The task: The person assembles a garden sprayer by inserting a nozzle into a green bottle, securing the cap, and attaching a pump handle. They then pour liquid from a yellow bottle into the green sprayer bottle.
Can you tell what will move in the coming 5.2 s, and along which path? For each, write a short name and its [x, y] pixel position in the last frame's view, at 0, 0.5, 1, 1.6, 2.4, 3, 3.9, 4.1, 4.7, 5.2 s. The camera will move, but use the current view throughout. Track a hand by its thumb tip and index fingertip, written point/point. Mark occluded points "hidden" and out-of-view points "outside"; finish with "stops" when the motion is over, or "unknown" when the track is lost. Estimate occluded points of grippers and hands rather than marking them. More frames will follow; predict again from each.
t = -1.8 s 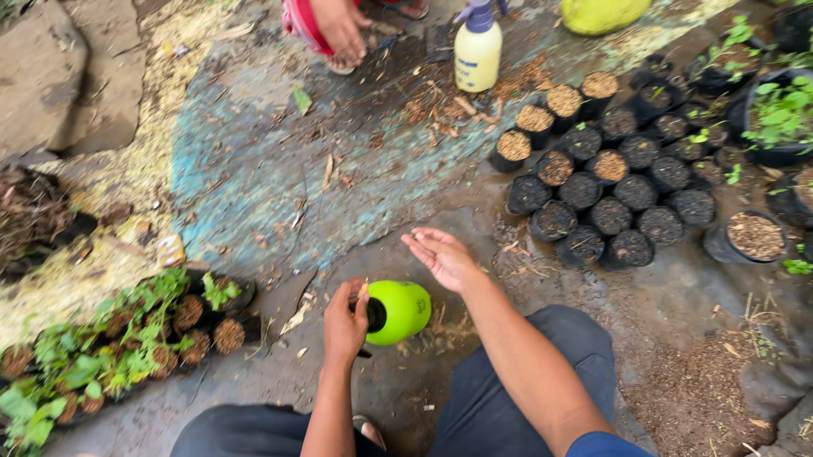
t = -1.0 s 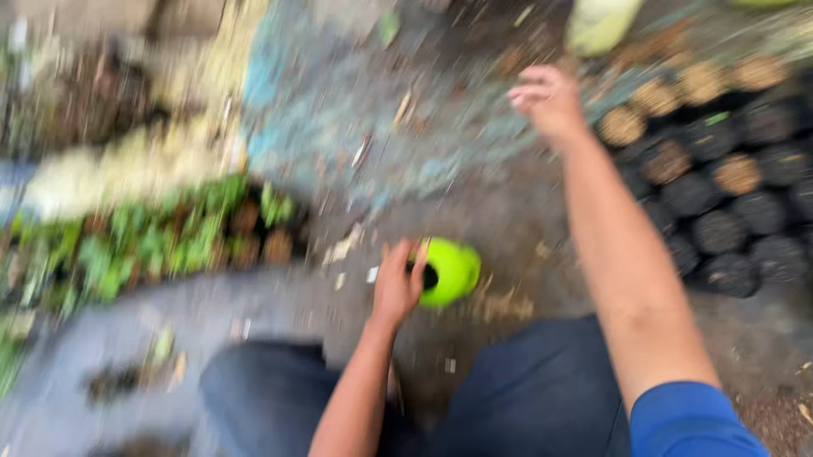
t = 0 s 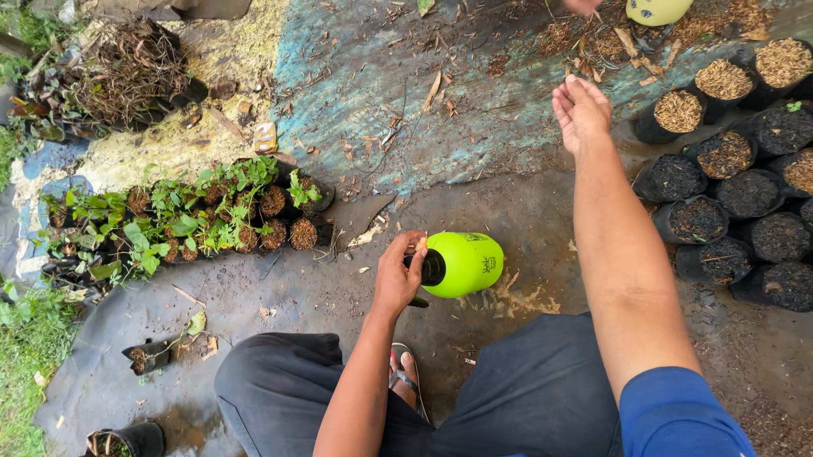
green sprayer bottle: [464, 264] [471, 267] [470, 270] [468, 273] [464, 277] [470, 282] [435, 250] [380, 214] [287, 185] [321, 209]
black pump head with orange nozzle: [426, 268] [437, 271] [440, 272] [451, 267] [444, 263] [448, 269] [418, 238] [346, 218] [223, 219] [317, 201]
small thin pin with white tip: hidden hidden [536, 68] [456, 237] [457, 246] [471, 251] [497, 260] [551, 240] [528, 193] [387, 160]
left hand: [423, 250]/[421, 236] [440, 256]/[439, 240] [442, 258]/[441, 241] [458, 252]/[439, 239] [458, 258]/[443, 240] [460, 278]/[466, 260] [407, 249]/[435, 230] [328, 240]/[356, 209] [223, 248]/[217, 207] [310, 209]/[322, 193]
right hand: [568, 67]/[566, 66] [553, 63]/[554, 60] [540, 63]/[537, 58] [457, 228]/[485, 246] [462, 246]/[474, 248] [471, 272]/[480, 262] [496, 270]/[492, 257] [558, 247]/[555, 234] [525, 201]/[523, 191] [385, 167]/[384, 158]

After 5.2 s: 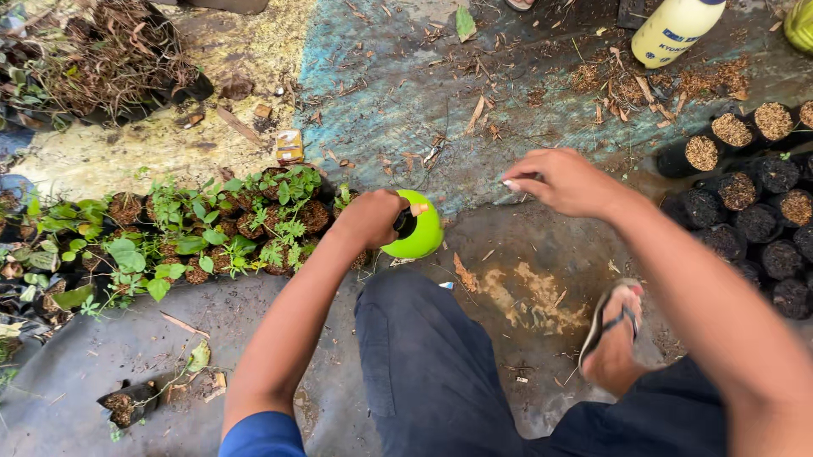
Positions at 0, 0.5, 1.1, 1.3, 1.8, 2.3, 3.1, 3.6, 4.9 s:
green sprayer bottle: [415, 228] [438, 243] [444, 249] [438, 251] [438, 251] [438, 251] [438, 251] [438, 251] [444, 244]
black pump head with orange nozzle: [401, 220] [432, 232] [435, 231] [434, 232] [433, 235] [433, 235] [433, 235] [433, 235] [427, 235]
small thin pin with white tip: [511, 183] [469, 170] [468, 173] [468, 169] [441, 162] [425, 207] [433, 204] [440, 199] [450, 222]
left hand: [394, 228]/[405, 212] [422, 245]/[425, 232] [453, 232]/[461, 207] [474, 208]/[466, 175] [445, 178]/[434, 164] [426, 216]/[420, 206] [437, 214]/[433, 197] [437, 208]/[434, 197] [430, 255]/[418, 224]
right hand: [511, 190]/[504, 181] [475, 178]/[466, 170] [476, 179]/[468, 166] [478, 175]/[477, 164] [464, 161]/[461, 157] [434, 205]/[429, 201] [440, 198]/[431, 200] [455, 201]/[447, 189] [450, 219]/[446, 219]

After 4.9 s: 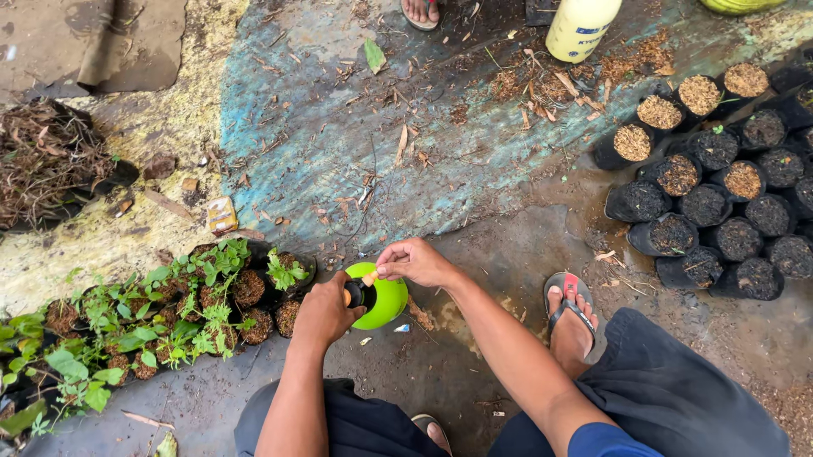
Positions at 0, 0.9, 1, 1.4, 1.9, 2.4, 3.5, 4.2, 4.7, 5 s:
green sprayer bottle: [377, 297] [387, 282] [386, 282] [382, 284] [389, 287] stops
black pump head with orange nozzle: [356, 293] [363, 280] [363, 280] [362, 277] [374, 274] [386, 273] [373, 275] stops
small thin pin with white tip: [382, 270] [387, 260] [385, 261] [379, 259] [393, 261] [412, 256] [399, 250] [397, 256] stops
left hand: [363, 313]/[347, 282] [366, 299]/[354, 269] [364, 297]/[354, 267] [362, 294]/[353, 264] [370, 281]/[370, 256] [384, 282]/[381, 256] [374, 292]/[363, 261] stops
right hand: [381, 269]/[379, 268] [392, 262]/[387, 257] [389, 263]/[385, 256] [381, 261]/[381, 254] [396, 265]/[396, 258] [413, 258]/[423, 267] [395, 255]/[390, 252] [398, 265]/[392, 254] [406, 266]/[402, 257] [403, 263]/[396, 251]

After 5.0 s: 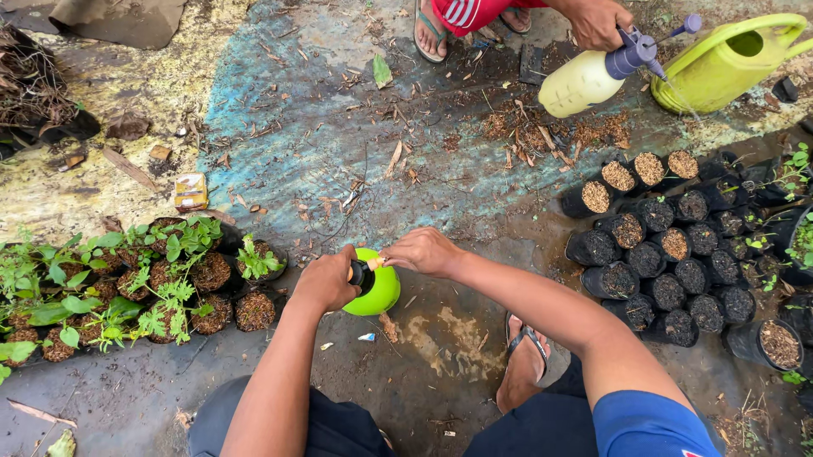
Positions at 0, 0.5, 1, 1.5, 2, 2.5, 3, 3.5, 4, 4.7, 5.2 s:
green sprayer bottle: [372, 286] [373, 286] [373, 286] [373, 286] [372, 286] [374, 284] [387, 272] [382, 278] [455, 281] [459, 300] [457, 306]
black pump head with orange nozzle: [360, 275] [357, 274] [364, 278] [368, 273] [369, 272] [373, 273] [379, 264] [405, 251] [473, 254] [465, 288] [465, 319]
left hand: [354, 292]/[350, 261] [352, 292]/[346, 261] [361, 287]/[357, 254] [361, 284]/[357, 259] [361, 285]/[358, 260] [365, 283]/[362, 258] [396, 274]/[367, 247] [368, 289]/[364, 236] [477, 304]/[441, 250] [470, 329]/[439, 271] [477, 336]/[458, 288]
right hand: [389, 267]/[384, 254] [388, 260]/[384, 255] [395, 263]/[391, 258] [403, 254]/[392, 253] [394, 258]/[392, 259] [403, 260]/[399, 255] [418, 305]/[398, 248] [382, 265]/[384, 239] [447, 264]/[460, 246] [469, 310]/[454, 276] [474, 347]/[492, 325]

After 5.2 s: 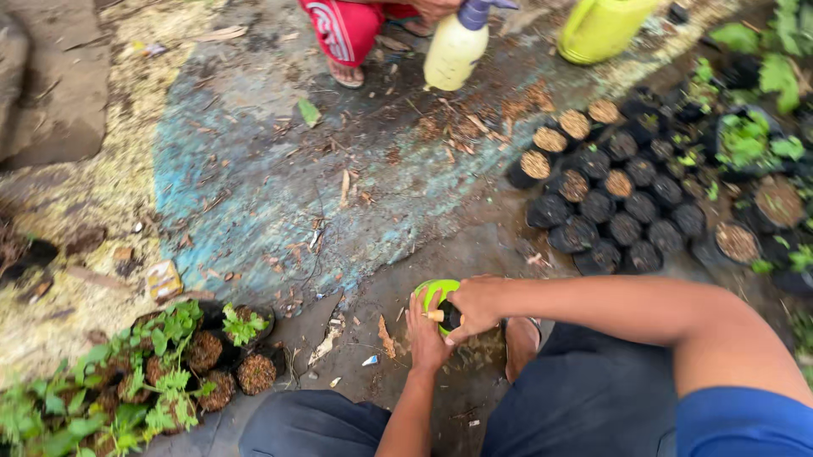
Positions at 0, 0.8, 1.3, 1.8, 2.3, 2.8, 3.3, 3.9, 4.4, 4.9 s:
green sprayer bottle: [441, 306] [441, 303] [447, 311] [441, 317] [450, 308] [473, 303] [472, 310] [464, 311] [451, 303] [461, 301]
black pump head with orange nozzle: [450, 316] [455, 311] [449, 315] [450, 314] [452, 308] [477, 290] [464, 301] [443, 309] [463, 300] [457, 314]
left hand: [468, 327]/[437, 289] [464, 330]/[434, 286] [464, 324]/[416, 293] [434, 348]/[387, 306] [471, 326]/[435, 282] [491, 320]/[451, 284] [482, 334]/[452, 288] [452, 345]/[445, 306] [441, 332]/[436, 302] [455, 338]/[451, 303]
right hand: [464, 338]/[475, 313] [445, 317]/[458, 298] [459, 336]/[461, 313] [458, 319]/[448, 312] [471, 331]/[464, 285] [466, 297]/[464, 282] [467, 323]/[465, 296] [432, 313]/[434, 311] [436, 324]/[430, 315] [454, 331]/[433, 314]

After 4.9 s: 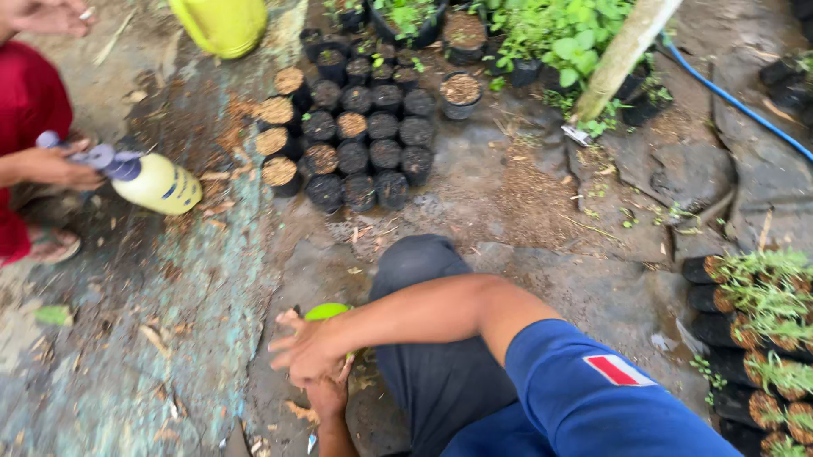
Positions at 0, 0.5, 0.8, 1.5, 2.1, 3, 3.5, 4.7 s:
black pump head with orange nozzle: [318, 353] [324, 339] [321, 338] [320, 337] [327, 333] [324, 331] [315, 325] [326, 315]
left hand: [352, 357]/[320, 340] [364, 348]/[306, 337] [364, 350]/[312, 337] [367, 355]/[303, 345] [361, 333]/[309, 322] [369, 327]/[310, 324] [367, 334]/[304, 330] [366, 337]/[303, 330]
right hand: [327, 369]/[299, 375] [340, 346]/[303, 329] [309, 359]/[336, 316] [334, 363]/[339, 333] [340, 341]/[329, 328] [343, 318]/[318, 326] [321, 338]/[301, 306] [333, 330]/[315, 306]

